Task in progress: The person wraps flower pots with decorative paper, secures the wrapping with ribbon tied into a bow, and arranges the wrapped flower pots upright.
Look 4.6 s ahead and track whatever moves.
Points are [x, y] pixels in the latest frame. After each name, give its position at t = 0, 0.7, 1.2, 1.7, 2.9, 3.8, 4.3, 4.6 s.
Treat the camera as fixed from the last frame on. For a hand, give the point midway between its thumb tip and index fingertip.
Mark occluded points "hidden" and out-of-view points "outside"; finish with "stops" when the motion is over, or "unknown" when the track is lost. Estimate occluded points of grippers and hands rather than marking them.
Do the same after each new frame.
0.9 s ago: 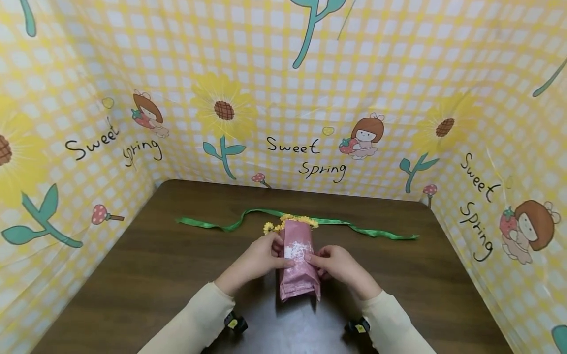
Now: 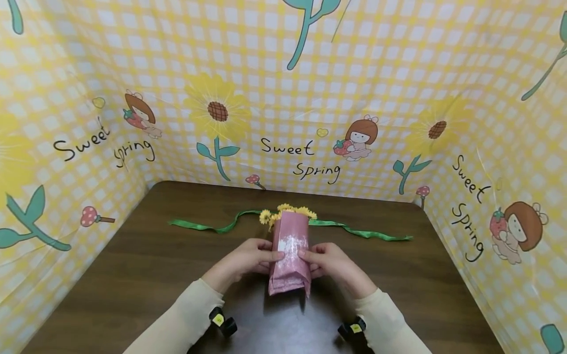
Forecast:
yellow flowers wrapped in pink paper: [291, 249] [293, 209] [292, 209] [295, 208] [291, 260] stops
green ribbon: [317, 222] [317, 222] [317, 222] [243, 215] [246, 249] [265, 269] stops
left hand: [271, 248] [279, 213] [277, 211] [277, 211] [272, 266] [247, 241] [188, 230] [201, 219]
right hand: [292, 251] [293, 211] [293, 211] [296, 211] [293, 260] [279, 263] stops

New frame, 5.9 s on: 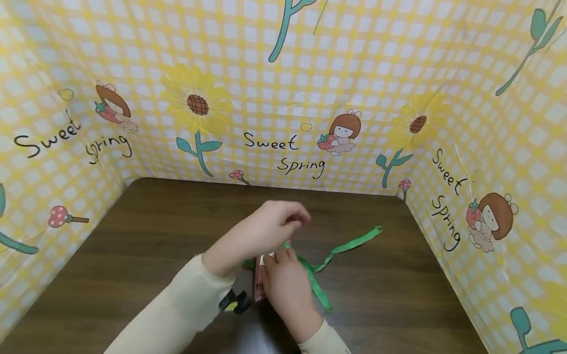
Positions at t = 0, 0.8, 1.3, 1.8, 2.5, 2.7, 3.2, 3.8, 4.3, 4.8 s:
yellow flowers wrapped in pink paper: [262, 270] [276, 253] [276, 252] [278, 251] [277, 251] [276, 250] [277, 252] [278, 253] stops
green ribbon: [314, 270] [273, 243] [291, 253] [300, 256] [301, 261] [301, 260] [302, 259] [285, 250] [277, 247] [279, 246]
left hand: [296, 223] [267, 265] [272, 268] [272, 268] [273, 269] [273, 269] [272, 270] [274, 270] [272, 271] [264, 261]
right hand: [257, 262] [275, 251] [298, 259] [316, 259] unknown

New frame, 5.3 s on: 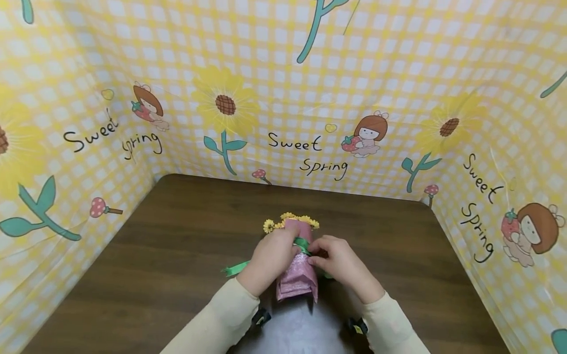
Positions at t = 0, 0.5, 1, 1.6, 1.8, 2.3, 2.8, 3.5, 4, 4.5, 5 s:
right hand: [298, 256] [303, 258] [307, 261] [312, 257] [313, 244] [302, 229] [296, 239] [292, 251] [293, 251] [300, 244] [300, 239]

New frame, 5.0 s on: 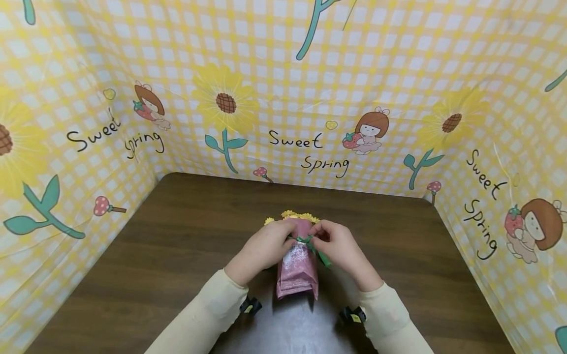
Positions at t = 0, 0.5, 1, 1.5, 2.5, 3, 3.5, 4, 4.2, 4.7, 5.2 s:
right hand: [301, 237] [302, 234] [304, 230] [307, 230] [314, 240] [317, 239] [320, 239] [322, 240] [323, 241] [326, 244] [328, 246]

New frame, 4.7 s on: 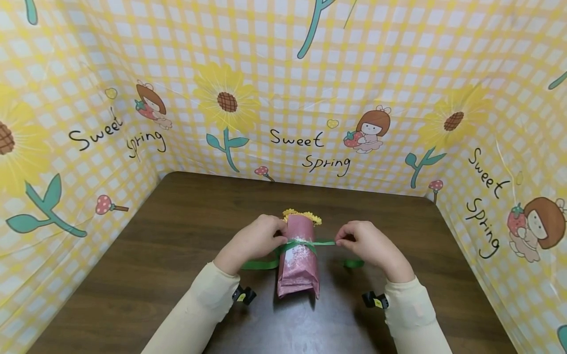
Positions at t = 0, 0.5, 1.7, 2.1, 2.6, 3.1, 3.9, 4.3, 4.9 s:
left hand: [277, 240] [276, 240] [274, 242] [274, 243] [276, 242] [284, 239] [290, 244] stops
right hand: [327, 243] [329, 244] [334, 250] [336, 251] [338, 249] [333, 239] [327, 231] [316, 213] [285, 204]

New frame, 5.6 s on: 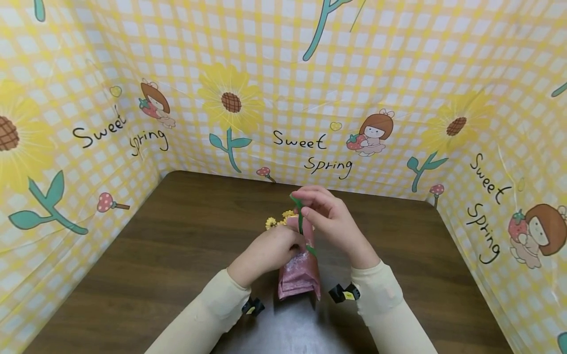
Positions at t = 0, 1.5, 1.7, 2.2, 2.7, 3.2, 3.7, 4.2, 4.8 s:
green ribbon: [307, 246] [310, 249] [305, 247] [306, 244] [301, 245] [296, 243] [294, 242] [293, 243] [304, 249]
left hand: [292, 249] [292, 243] [291, 237] [291, 237] [292, 232] [279, 235] [271, 233] [279, 227] [291, 245]
right hand: [288, 203] [295, 234] [295, 239] [303, 238] [295, 239] [296, 237] [300, 237] stops

